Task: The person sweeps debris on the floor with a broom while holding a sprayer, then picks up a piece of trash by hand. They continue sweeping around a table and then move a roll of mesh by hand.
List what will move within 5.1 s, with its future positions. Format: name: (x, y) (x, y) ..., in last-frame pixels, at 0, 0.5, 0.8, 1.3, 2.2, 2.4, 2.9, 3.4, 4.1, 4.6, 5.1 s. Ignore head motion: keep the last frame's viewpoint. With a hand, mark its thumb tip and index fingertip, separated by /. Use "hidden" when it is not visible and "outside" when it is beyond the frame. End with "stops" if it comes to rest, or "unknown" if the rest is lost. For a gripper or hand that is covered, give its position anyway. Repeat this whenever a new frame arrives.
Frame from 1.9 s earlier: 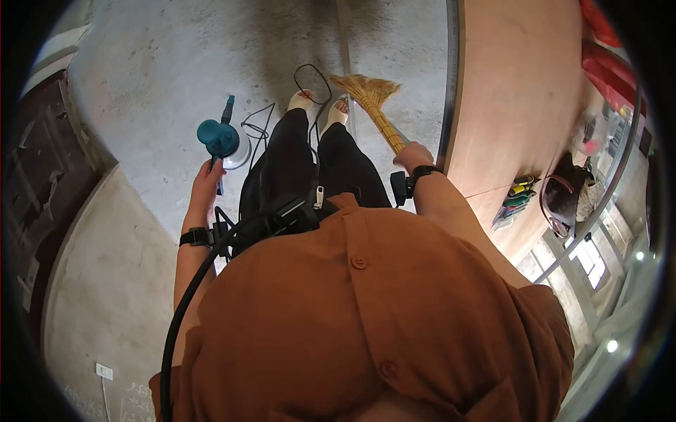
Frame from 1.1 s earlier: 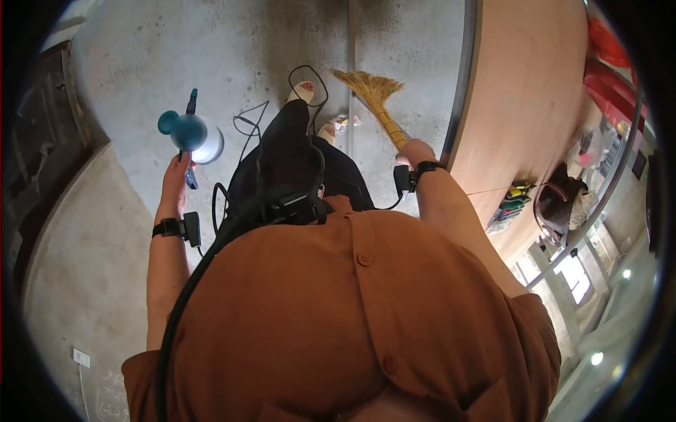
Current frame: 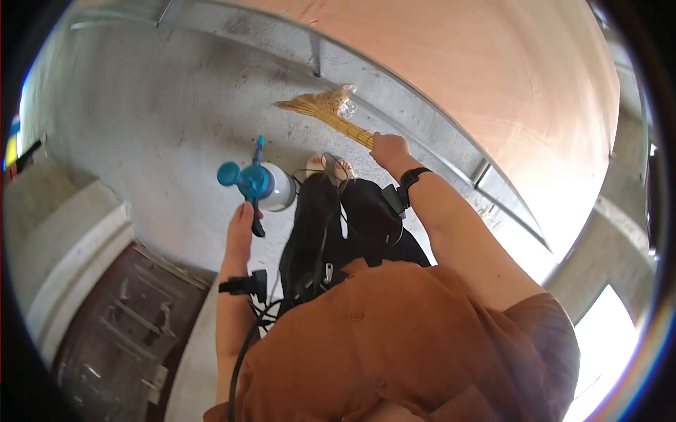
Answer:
yellow straw broom: (332, 118) (422, 206) (436, 227) (403, 142) (454, 173) (457, 234) (393, 322) (429, 315) (415, 317) (450, 305) (488, 238)
blue and white pump sprayer: (262, 184) (291, 192) (287, 179) (292, 171) (300, 180) (311, 181) (344, 201) (361, 230) (379, 220) (383, 186) (423, 192)
clear wrapper with red and yellow label: (346, 102) (422, 207) (445, 246) stops
left hand: (248, 206)/(259, 211) (279, 210)/(279, 211) (274, 192)/(276, 195) (278, 189)/(279, 190) (289, 195)/(286, 200) (297, 192)/(293, 193) (332, 201)/(321, 202) (352, 235)/(339, 234) (365, 221)/(357, 226) (372, 188)/(362, 190) (420, 200)/(406, 190)
right hand: (373, 153)/(380, 143) (426, 241)/(430, 238) (425, 261)/(428, 265) (396, 181)/(391, 185) (435, 203)/(434, 206) (438, 261)/(432, 266) (383, 334)/(377, 336) (411, 338)/(405, 335) (401, 336)/(395, 337) (427, 324)/(421, 322) (467, 269)/(460, 263)

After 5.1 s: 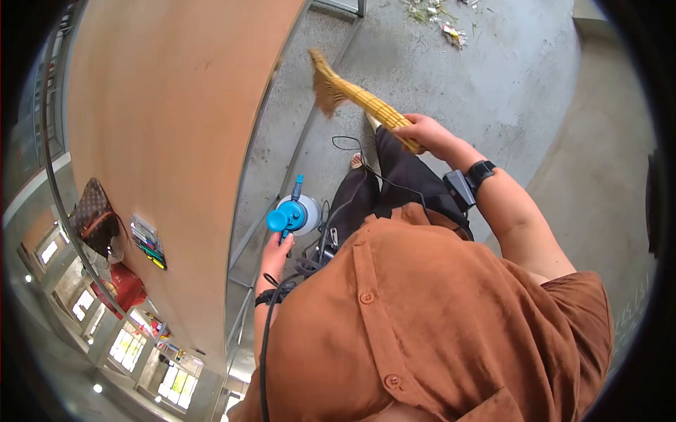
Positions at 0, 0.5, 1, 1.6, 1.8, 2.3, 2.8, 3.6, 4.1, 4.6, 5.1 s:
yellow straw broom: (354, 95) (291, 104) (277, 77) (297, 5) (304, 29) (324, 40) (376, 41) (429, 8) (391, 120) (307, 176) (411, 95)
blue and white pump sprayer: (296, 214) (303, 190) (299, 191) (304, 168) (304, 162) (301, 176) (305, 203) (311, 191) (307, 197) (292, 234) (304, 230)
left hand: (291, 235)/(291, 235) (299, 216)/(301, 216) (297, 214)/(297, 214) (298, 192)/(299, 191) (297, 186)/(296, 186) (297, 199)/(295, 199) (298, 225)/(300, 227) (305, 214)/(305, 213) (304, 220)/(301, 216) (290, 253)/(293, 254) (295, 243)/(300, 246)
right hand: (395, 131)/(396, 129) (321, 125)/(321, 122) (300, 94)/(299, 93) (309, 31)/(309, 26) (326, 49)/(325, 47) (354, 70)/(351, 63) (396, 97)/(400, 81) (426, 30)/(433, 31) (429, 149)/(425, 146) (318, 180)/(321, 183) (413, 156)/(419, 151)

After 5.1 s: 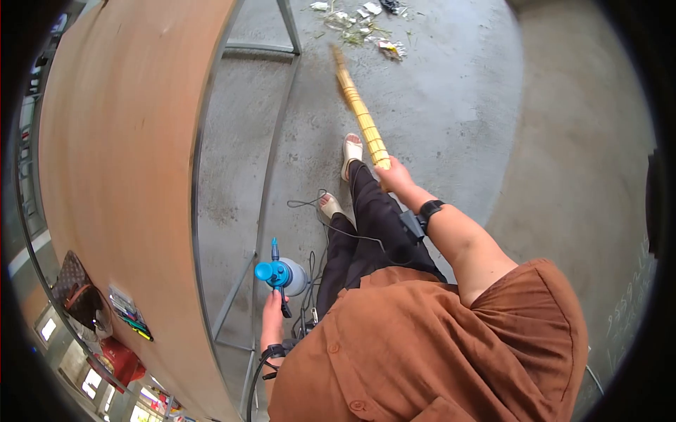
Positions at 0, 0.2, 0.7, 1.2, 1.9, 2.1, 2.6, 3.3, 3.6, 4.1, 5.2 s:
yellow straw broom: (357, 108) (421, 116) (414, 99) (440, 65) (489, 101) (489, 75) (506, 59) (452, 32) outside outside outside
blue and white pump sprayer: (283, 275) (279, 245) (299, 153) (313, 77) (323, 12) (325, 2) (337, 2) (338, 29) (329, 14) (314, 7) (362, 29)
clear wrapper with red and yellow label: (391, 49) (391, 49) (391, 49) (391, 49) (391, 49) (391, 49) (391, 49) (391, 49) (337, 19) hidden hidden
pile of white paper scraps and grass: (352, 20) (352, 20) (352, 20) (352, 20) (352, 20) (352, 20) (352, 20) (352, 20) (334, 4) outside outside
left hand: (276, 291)/(284, 294) (274, 267)/(280, 269) (286, 172)/(288, 180) (305, 91)/(304, 104) (308, 13)/(311, 27) (314, 2)/(316, 19) (329, 3)/(329, 22) (336, 32)/(336, 46) (329, 17)/(329, 27) (315, 8)/(313, 22) (362, 30)/(374, 47)
right hand: (376, 167)/(381, 162) (419, 166)/(423, 167) (408, 111)/(406, 116) (453, 105)/(451, 108) (499, 125)/(497, 132) (506, 116)/(503, 121) (525, 89)/(523, 91) (451, 34)/(452, 40) outside outside outside

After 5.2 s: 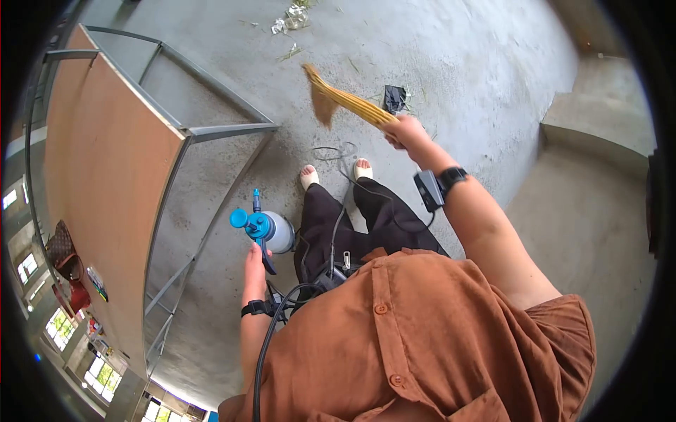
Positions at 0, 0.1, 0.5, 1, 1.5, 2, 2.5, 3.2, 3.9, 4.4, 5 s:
yellow straw broom: (343, 100) (368, 116) (436, 173) (433, 194) (417, 202) (431, 172) (464, 180) (469, 188) (398, 46) (448, 161) (456, 132)
blue and white pump sprayer: (265, 228) (272, 230) (286, 230) (275, 262) (272, 279) (273, 268) (280, 211) (321, 136) (296, 96) (316, 103) (320, 102)
black plastic scrap: (394, 99) (394, 99) (394, 99) (394, 99) (394, 99) (394, 99) (394, 99) (394, 99) (333, 4) outside outside
left hand: (255, 243)/(265, 248) (261, 246)/(271, 249) (276, 247)/(284, 247) (271, 274)/(278, 276) (278, 289)/(281, 295) (274, 276)/(281, 282) (273, 228)/(276, 232) (299, 150)/(297, 155) (275, 108)/(272, 112) (290, 113)/(289, 114) (297, 110)/(290, 118)
right hand: (384, 128)/(386, 132) (405, 149)/(406, 152) (450, 198)/(452, 201) (456, 224)/(455, 227) (449, 226)/(448, 229) (464, 209)/(461, 212) (482, 203)/(479, 207) (471, 205)/(468, 209) (405, 104)/(405, 101) (432, 193)/(436, 195) (439, 138)/(442, 145)

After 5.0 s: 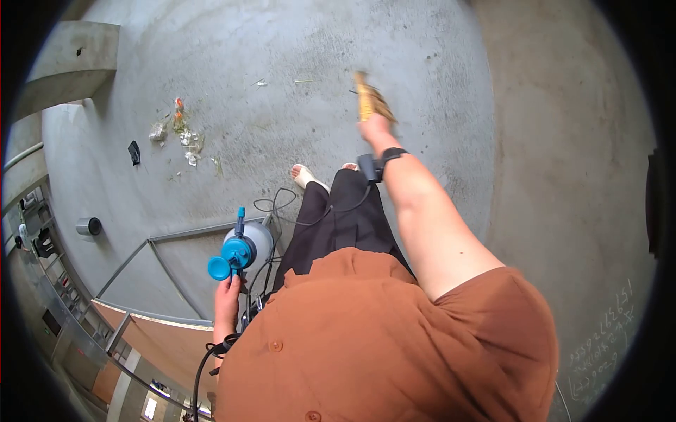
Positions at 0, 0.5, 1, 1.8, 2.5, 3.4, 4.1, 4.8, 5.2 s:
yellow straw broom: (367, 101) (252, 110) (295, 106) (233, 138) (250, 93) (178, 61) outside (165, 5) outside
blue and white pump sprayer: (243, 248) (225, 251) (212, 248) (210, 253) (207, 225) (199, 182) (186, 131) (163, 104) (162, 56)
left hand: (236, 276)/(241, 276) (217, 273)/(227, 278) (209, 271)/(216, 269) (209, 275)/(216, 274) (203, 247)/(210, 243) (191, 207)/(204, 206) (181, 149)/(195, 149) (159, 116)/(168, 117) (156, 65)/(166, 67)
right hand: (359, 125)/(369, 124) (291, 142)/(295, 129) (308, 131)/(317, 122) (276, 161)/(278, 147) (299, 122)/(304, 106) (222, 50)/(228, 49) outside outside outside

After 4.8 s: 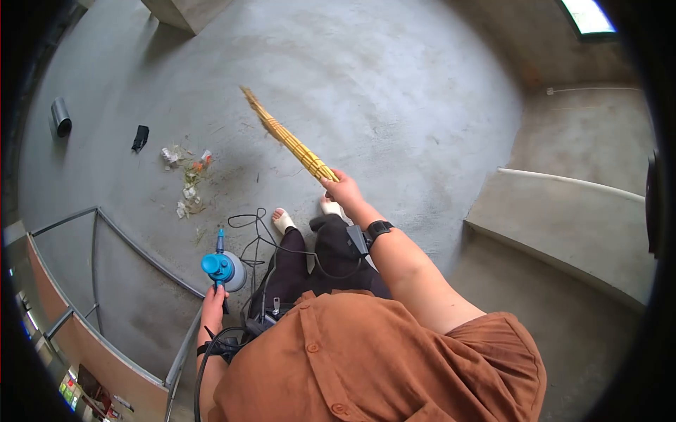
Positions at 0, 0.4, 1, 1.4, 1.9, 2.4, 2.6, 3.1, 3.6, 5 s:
yellow straw broom: (287, 138) (383, 138) (334, 110) (374, 92) (478, 97) (462, 71) (431, 66) (436, 66) (328, 64) outside
blue and white pump sprayer: (224, 270) (250, 236) (274, 205) (292, 170) (345, 121) (383, 91) (379, 88) (345, 111) (289, 178) (249, 117)
left hand: (220, 286)/(225, 290) (246, 258)/(250, 261) (266, 225)/(273, 231) (282, 185)/(284, 195) (340, 127)/(337, 136) (383, 94)/(378, 101) (380, 93)/(374, 99) (343, 122)/(342, 131) (287, 193)/(294, 199) (241, 133)/(257, 137)
right hand: (322, 179)/(323, 173) (396, 161)/(396, 165) (362, 128)/(363, 130) (403, 127)/(403, 125) (477, 115)/(480, 119) (473, 97)/(474, 95) (474, 105)/(472, 98) (449, 84)/(450, 85) (371, 75)/(371, 78) outside

